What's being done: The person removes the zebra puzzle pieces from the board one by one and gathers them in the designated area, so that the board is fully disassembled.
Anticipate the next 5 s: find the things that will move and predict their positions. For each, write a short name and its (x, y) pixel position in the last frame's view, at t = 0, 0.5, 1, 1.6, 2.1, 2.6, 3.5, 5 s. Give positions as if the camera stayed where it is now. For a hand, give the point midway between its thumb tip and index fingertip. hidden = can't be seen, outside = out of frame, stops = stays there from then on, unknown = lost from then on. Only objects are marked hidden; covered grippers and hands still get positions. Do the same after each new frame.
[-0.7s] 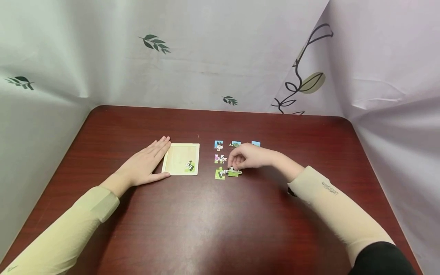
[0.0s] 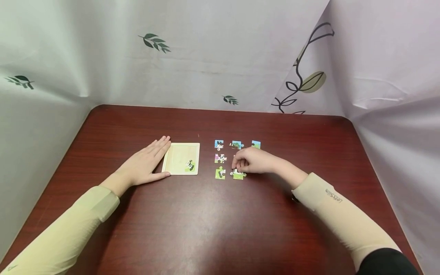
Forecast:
green corner puzzle piece with zebra stripes: (190, 166) (190, 166) (190, 166) (190, 166) (190, 166) (190, 165) (190, 165) (226, 164)
right hand: (234, 170) (235, 174) (231, 171) (207, 166) (190, 165) (184, 167) (184, 167) (224, 162)

